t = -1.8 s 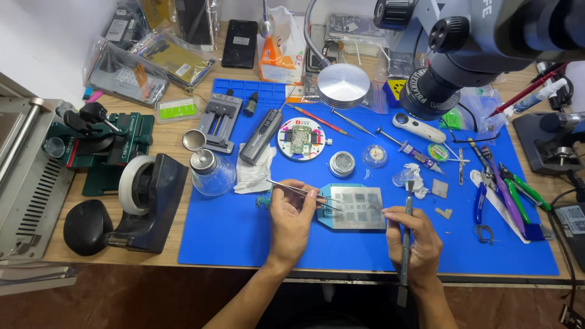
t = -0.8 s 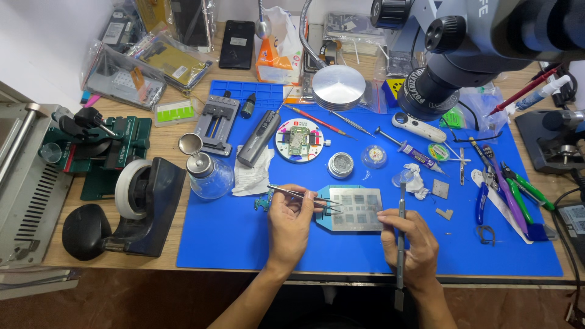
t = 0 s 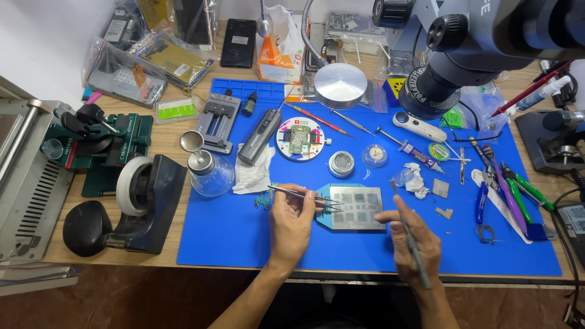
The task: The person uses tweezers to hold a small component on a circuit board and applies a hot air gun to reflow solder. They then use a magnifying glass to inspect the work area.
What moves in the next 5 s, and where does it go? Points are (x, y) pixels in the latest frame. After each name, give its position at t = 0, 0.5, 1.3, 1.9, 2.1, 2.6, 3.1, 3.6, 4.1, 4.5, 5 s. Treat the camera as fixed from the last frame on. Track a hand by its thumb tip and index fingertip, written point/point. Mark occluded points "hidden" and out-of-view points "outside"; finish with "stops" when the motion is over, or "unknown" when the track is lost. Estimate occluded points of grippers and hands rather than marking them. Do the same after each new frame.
double-ended metal spatula: (411, 240) (427, 230) (371, 262) (364, 263) (362, 268) (366, 269) (368, 259) (371, 262) (370, 262) (360, 269) (368, 270)
right hand: (396, 226)/(398, 199) (409, 211)/(394, 212) (352, 236)/(353, 227) (348, 237)/(350, 227) (348, 237)/(349, 229) (349, 241)/(351, 233) (351, 234)/(351, 226) (350, 235)/(351, 229) (352, 235)/(353, 230) (347, 235)/(349, 231) (352, 241)/(353, 237)

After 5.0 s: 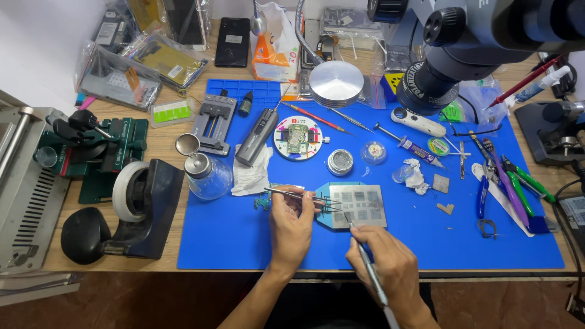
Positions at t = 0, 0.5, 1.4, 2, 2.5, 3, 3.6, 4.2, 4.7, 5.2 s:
double-ended metal spatula: (369, 269) (373, 257) (376, 256) (375, 261) (369, 267) (371, 265) (373, 264) (362, 265) (369, 263) (369, 261)

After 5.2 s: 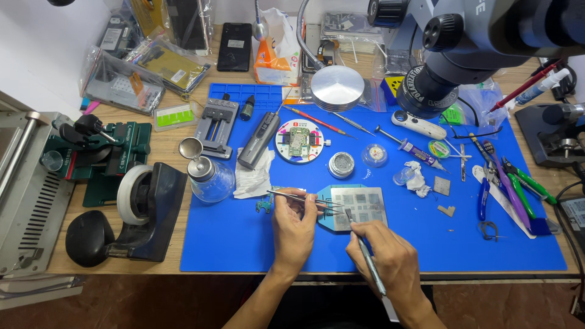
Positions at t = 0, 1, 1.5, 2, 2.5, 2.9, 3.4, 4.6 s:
double-ended metal spatula: (370, 263) (363, 275) (372, 264) (371, 261) (371, 264) (375, 266) (375, 265) (371, 262)

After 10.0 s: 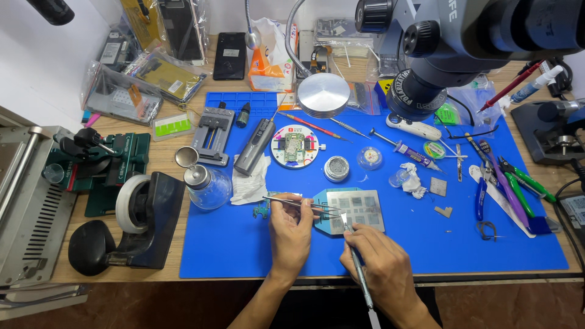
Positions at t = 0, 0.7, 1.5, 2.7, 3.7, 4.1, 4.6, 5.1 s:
double-ended metal spatula: (359, 271) (386, 271) (365, 269) (367, 263) stops
right hand: (346, 242)/(347, 239) (361, 244)/(365, 225) (349, 242)/(349, 231) stops

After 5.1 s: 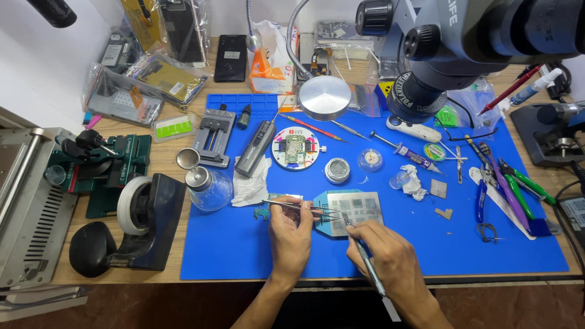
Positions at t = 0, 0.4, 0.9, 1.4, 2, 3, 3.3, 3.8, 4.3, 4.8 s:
metal tweezers: (300, 208) (297, 208) (297, 208) (297, 208) (302, 178) (334, 170) stops
double-ended metal spatula: (369, 265) (372, 266) (370, 266) (379, 266) (419, 212) (397, 204) (391, 208) (387, 212) (390, 217) (382, 219)
left hand: (307, 203)/(301, 201) (305, 203)/(299, 200) (304, 203)/(299, 201) (304, 204)/(298, 202) (310, 180)/(322, 169) (344, 181)/(332, 174) stops
right hand: (351, 239)/(350, 233) (353, 239)/(352, 236) (352, 241)/(350, 234) (353, 237)/(353, 224) (385, 195)/(381, 186) (365, 184)/(365, 177) (364, 188)/(364, 180) (361, 190)/(363, 183) (365, 193)/(363, 182) (361, 195)/(355, 181)

